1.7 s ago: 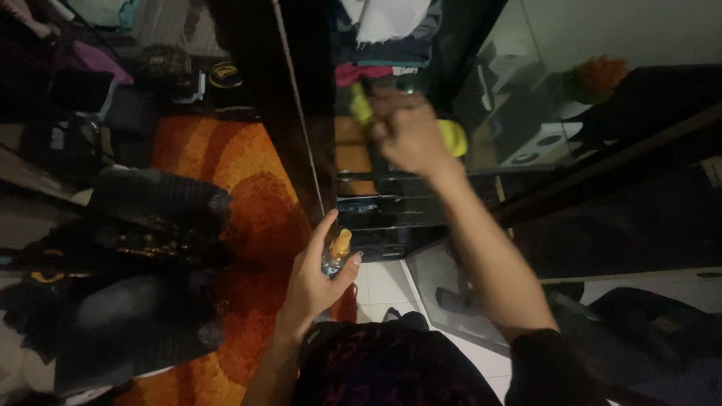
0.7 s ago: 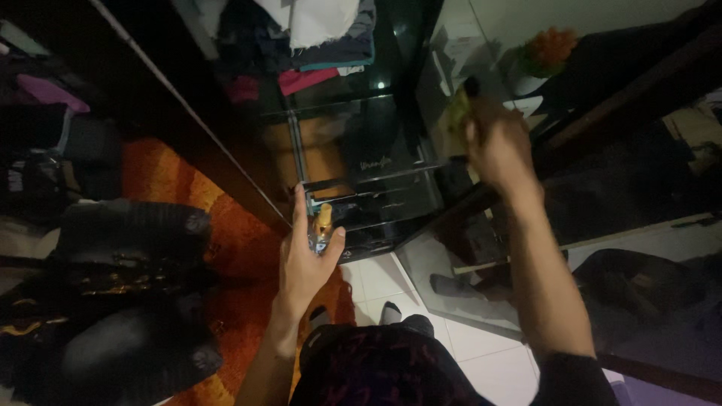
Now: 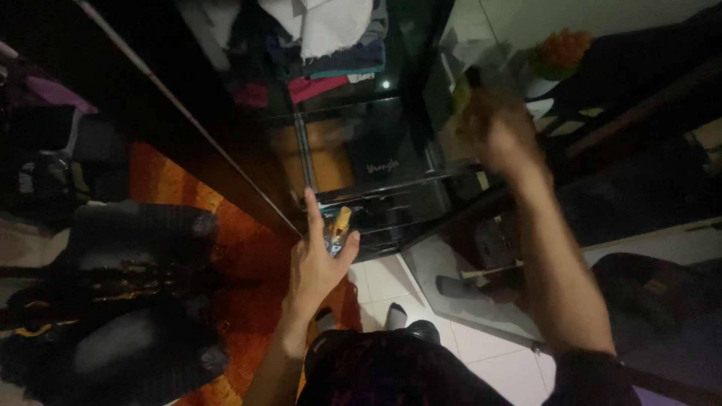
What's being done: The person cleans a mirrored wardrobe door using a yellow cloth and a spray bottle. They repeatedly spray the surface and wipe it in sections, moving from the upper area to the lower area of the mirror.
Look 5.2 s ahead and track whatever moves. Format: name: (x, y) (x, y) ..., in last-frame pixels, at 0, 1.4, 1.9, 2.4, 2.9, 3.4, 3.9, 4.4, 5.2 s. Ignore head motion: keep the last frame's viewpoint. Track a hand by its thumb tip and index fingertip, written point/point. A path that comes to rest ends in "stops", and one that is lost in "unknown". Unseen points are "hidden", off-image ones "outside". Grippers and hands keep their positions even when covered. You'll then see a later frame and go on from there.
yellow cleaning cloth: (469, 107) (431, 160) (398, 158) (453, 95) (403, 157) (432, 122) (406, 151) (380, 101) (445, 153)
small spray bottle with orange nozzle: (337, 231) (340, 234) (335, 233) (343, 234) (340, 234) (345, 235) (333, 243) (328, 244) (337, 244)
left hand: (355, 234)/(304, 190) (356, 238)/(314, 188) (355, 237)/(308, 188) (357, 239)/(313, 190) (355, 239)/(314, 190) (358, 240)/(318, 191) (352, 249)/(313, 197) (349, 248)/(317, 198) (359, 248)/(328, 195)
right hand: (466, 111)/(464, 101) (427, 161)/(418, 143) (386, 168)/(378, 152) (434, 90)/(433, 75) (380, 165)/(371, 145) (405, 126)/(403, 115) (393, 159)/(383, 143) (351, 104)/(345, 84) (422, 157)/(431, 143)

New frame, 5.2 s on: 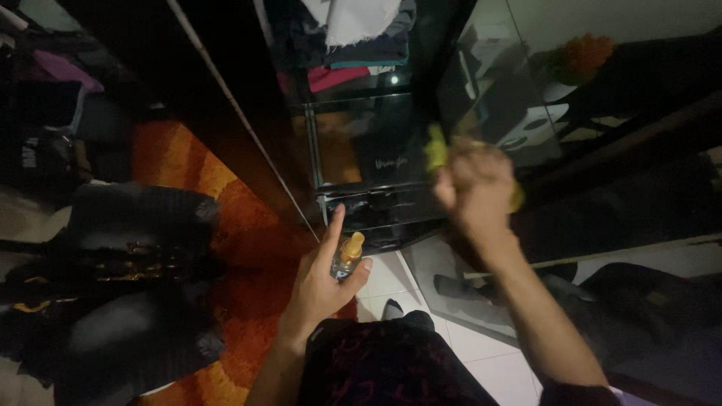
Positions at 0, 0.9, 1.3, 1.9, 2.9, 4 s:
yellow cleaning cloth: (465, 169) (507, 102) (473, 89) (340, 158) (497, 96) (501, 99)
small spray bottle with orange nozzle: (346, 257) (353, 245) (357, 250) (364, 251) (362, 256) (373, 273)
left hand: (369, 263)/(339, 205) (370, 251)/(316, 202) (375, 255)/(320, 205) (380, 258)/(333, 204) (378, 262)/(332, 211) (392, 280)/(358, 224)
right hand: (440, 171)/(450, 157) (511, 90)/(513, 88) (461, 104)/(473, 77) (339, 171)/(321, 127) (492, 101)/(495, 77) (489, 100)/(487, 77)

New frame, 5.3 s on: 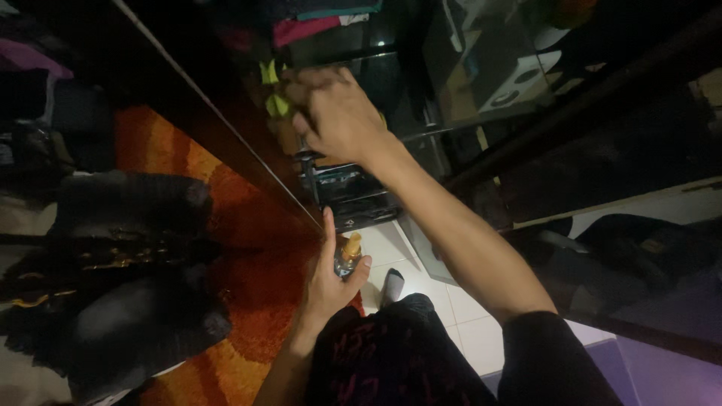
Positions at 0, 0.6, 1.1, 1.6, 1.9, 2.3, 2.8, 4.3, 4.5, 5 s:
yellow cleaning cloth: (296, 97) (400, 222) (457, 227) (410, 253) (403, 268) (409, 266) (403, 266) (466, 44) (468, 74) (473, 11)
small spray bottle with orange nozzle: (347, 256) (335, 257) (327, 258) (316, 269) (315, 271) (325, 272) (362, 287) (341, 264) (338, 262) (333, 256)
left hand: (367, 261)/(326, 211) (355, 260)/(314, 211) (348, 260)/(307, 212) (334, 270)/(295, 226) (333, 273)/(293, 231) (345, 275)/(318, 239) (380, 284)/(371, 251) (359, 267)/(356, 233) (357, 267)/(353, 232) (352, 257)/(344, 223)
right hand: (298, 120)/(287, 94) (393, 210)/(372, 212) (474, 198)/(451, 172) (417, 224)/(395, 203) (410, 239)/(386, 221) (415, 237)/(389, 236) (407, 240)/(382, 242) (457, 55)/(467, 26) (459, 77)/(474, 48) (459, 26)/(467, 4)

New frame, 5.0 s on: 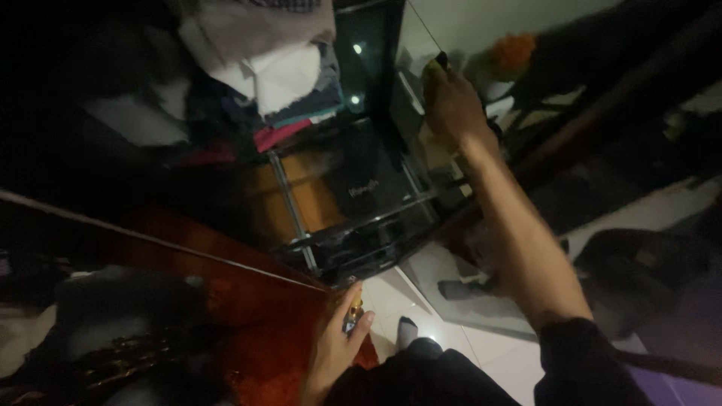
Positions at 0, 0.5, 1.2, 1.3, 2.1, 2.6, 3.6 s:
yellow cleaning cloth: (437, 79) outside (369, 106) (377, 151) (390, 3) (370, 44) (375, 135)
small spray bottle with orange nozzle: (353, 316) (350, 318) (363, 303) (369, 300) (334, 324) (314, 319) (347, 297)
left hand: (371, 313)/(357, 281) (366, 307)/(348, 285) (380, 300)/(365, 269) (387, 300)/(373, 267) (350, 310)/(335, 286) (330, 310)/(314, 284) (365, 294)/(346, 262)
right hand: (428, 92)/(431, 74) outside (401, 123)/(369, 105) (410, 166)/(378, 143) (363, 5)/outside (337, 41)/(340, 30) (404, 148)/(380, 133)

